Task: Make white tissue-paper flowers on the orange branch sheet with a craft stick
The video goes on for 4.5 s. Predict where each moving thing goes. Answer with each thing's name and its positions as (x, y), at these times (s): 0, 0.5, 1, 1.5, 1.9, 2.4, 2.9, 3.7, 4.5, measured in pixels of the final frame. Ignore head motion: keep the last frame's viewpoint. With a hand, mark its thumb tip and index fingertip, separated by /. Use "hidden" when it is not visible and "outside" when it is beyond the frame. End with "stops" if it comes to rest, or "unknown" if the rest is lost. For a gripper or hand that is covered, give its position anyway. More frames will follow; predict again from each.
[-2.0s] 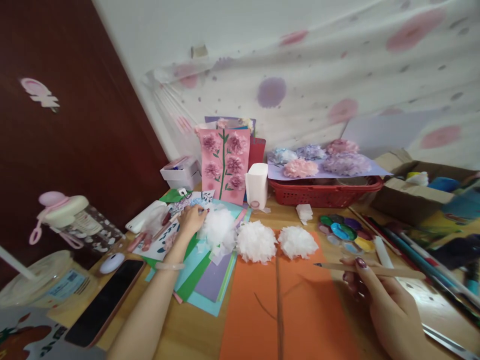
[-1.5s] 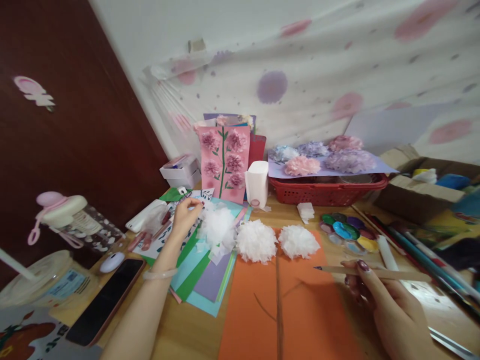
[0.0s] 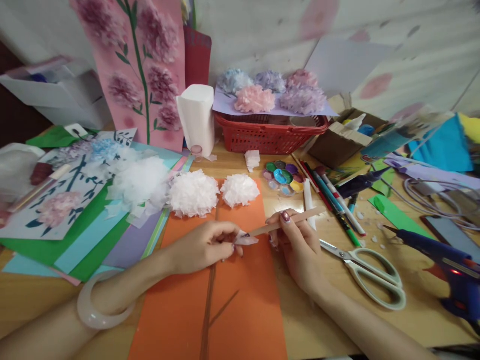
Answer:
wooden craft stick: (285, 222) (284, 225) (282, 225) (284, 205) (279, 202) (277, 206) (277, 206) (262, 212) (280, 205)
small white tissue square: (246, 240) (245, 247) (246, 247) (242, 237) (241, 209) (240, 201) hidden hidden hidden
left hand: (231, 246)/(243, 251) (236, 249)/(240, 258) (237, 251)/(240, 259) (236, 242)/(229, 242) (227, 207)/(231, 208) (228, 200)/(234, 200) (228, 199)/(229, 201) (216, 236)/(217, 219) (220, 236)/(219, 218)
right hand: (275, 214)/(263, 229) (275, 214)/(267, 230) (271, 213)/(260, 229) (263, 201)/(254, 210) (265, 195)/(254, 199) (267, 199)/(255, 206) (261, 201)/(251, 208) (249, 213)/(233, 210) (265, 201)/(251, 201)

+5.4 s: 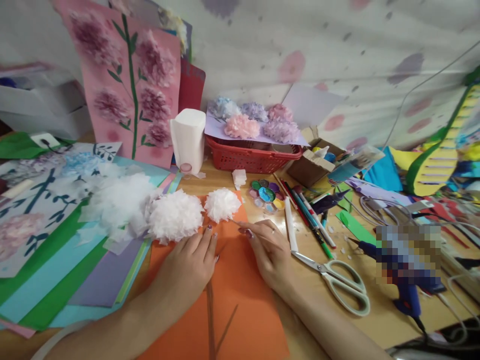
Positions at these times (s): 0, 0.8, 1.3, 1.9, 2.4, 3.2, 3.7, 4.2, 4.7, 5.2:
wooden craft stick: (259, 234) (299, 237) (294, 231) (297, 227) (293, 226) (290, 228) (298, 227) (248, 250) (233, 247) (244, 240)
orange branch sheet with white flowers: (211, 290) (211, 290) (211, 290) (210, 287) (210, 299) (193, 329) (189, 332) (162, 353) outside (176, 342)
left hand: (201, 254)/(206, 239) (208, 242)/(218, 237) (227, 232)/(235, 207) (234, 224)/(235, 224) (231, 215)/(230, 214) (217, 282)/(235, 269) (219, 290)/(233, 278) (201, 330)/(209, 297) (191, 329)/(200, 301) (211, 286)/(220, 260)
right hand: (244, 235)/(231, 228) (279, 227)/(270, 223) (281, 220)/(271, 225) (288, 215)/(280, 215) (285, 213)/(279, 220) (275, 216)/(269, 221) (283, 215)/(274, 214) (222, 273)/(222, 253) (217, 262)/(215, 259) (225, 239)/(222, 237)

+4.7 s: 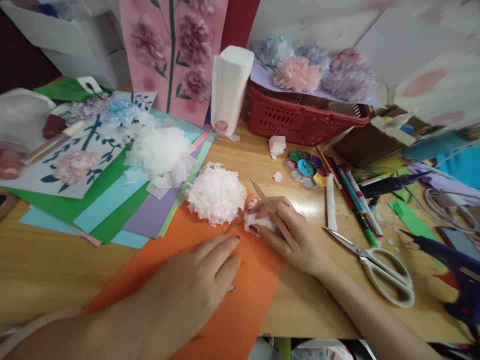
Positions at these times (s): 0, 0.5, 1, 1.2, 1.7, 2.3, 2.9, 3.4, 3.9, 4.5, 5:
wooden craft stick: (271, 214) (284, 209) (286, 204) (288, 204) (291, 203) (318, 187) (294, 214) (329, 214) (328, 295) (305, 280) (322, 279)
orange branch sheet with white flowers: (191, 295) (209, 281) (215, 284) (219, 286) (219, 286) (208, 285) (193, 280) stops
left hand: (226, 276)/(231, 255) (241, 245)/(252, 224) (239, 239)/(256, 220) (244, 237)/(256, 223) (238, 247)/(257, 245) (245, 245)/(250, 246) (254, 271)/(255, 251) (256, 272)/(251, 265) (251, 270)/(266, 234) stops
right hand: (251, 225)/(250, 222) (263, 204)/(259, 202) (270, 202)/(264, 200) (271, 202)/(267, 198) (274, 204)/(274, 198) (300, 187)/(297, 184) (272, 211)/(268, 207) (350, 199)/(295, 195) (327, 277)/(294, 274) (311, 257)/(283, 269) (320, 256)/(290, 269)

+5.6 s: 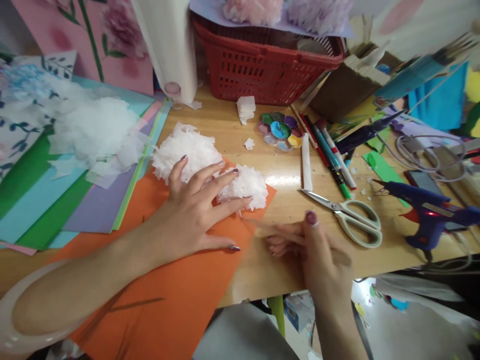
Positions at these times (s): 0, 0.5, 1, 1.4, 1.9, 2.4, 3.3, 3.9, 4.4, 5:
wooden craft stick: (297, 238) (300, 239) (320, 245) (324, 252) (319, 247) (379, 265) (467, 333) (429, 324) outside outside
orange branch sheet with white flowers: (159, 266) (159, 266) (159, 266) (159, 266) (166, 270) (176, 304) stops
left hand: (229, 240)/(240, 203) (230, 241)/(239, 202) (229, 243)/(228, 220) (224, 235)/(233, 231) (244, 271)/(244, 232) outside/(298, 299) (316, 346)/(284, 275) outside/(328, 357) unknown
right hand: (296, 214)/(267, 233) (293, 220)/(266, 237) (347, 228)/(310, 242) (346, 234)/(302, 242) (337, 234)/(294, 232) (425, 275)/(369, 262) outside/(455, 327) (438, 350)/(401, 306) outside unknown

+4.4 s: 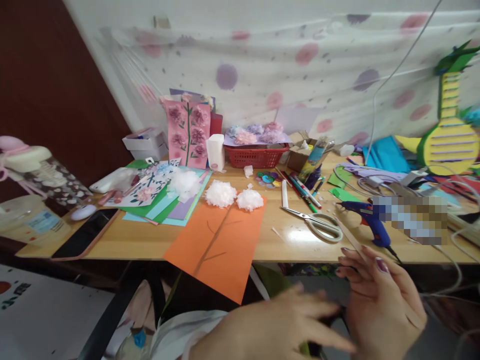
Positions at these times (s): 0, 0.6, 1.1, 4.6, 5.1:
wooden craft stick: (356, 245) (366, 262) (325, 257) (241, 225) (237, 221)
orange branch sheet with white flowers: (215, 242) (215, 242) (231, 225) (227, 207) (227, 207)
blue hot glue gun: (369, 214) (369, 214) (369, 214) (279, 222) (293, 217)
right hand: (361, 260)/(359, 251) (389, 271)/(361, 260) (343, 257)/(314, 253) (265, 205)/(263, 231) (277, 206)/(269, 228)

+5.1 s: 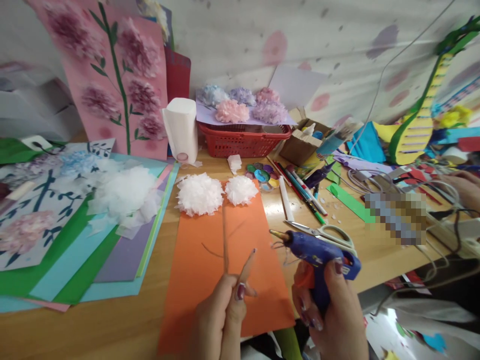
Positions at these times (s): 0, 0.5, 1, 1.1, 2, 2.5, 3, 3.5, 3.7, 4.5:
blue hot glue gun: (321, 254) (300, 261) (289, 265) (289, 267) (291, 271) (301, 260) (297, 265) (303, 272) (296, 277) (298, 271)
right hand: (321, 260)/(293, 279) (300, 263)/(284, 287) (289, 266)/(279, 292) (290, 266)/(278, 290) (292, 269)/(280, 293) (301, 260)/(282, 282) (297, 267)/(285, 291) (309, 275)/(287, 292) (297, 279)/(283, 305) (297, 278)/(283, 293)

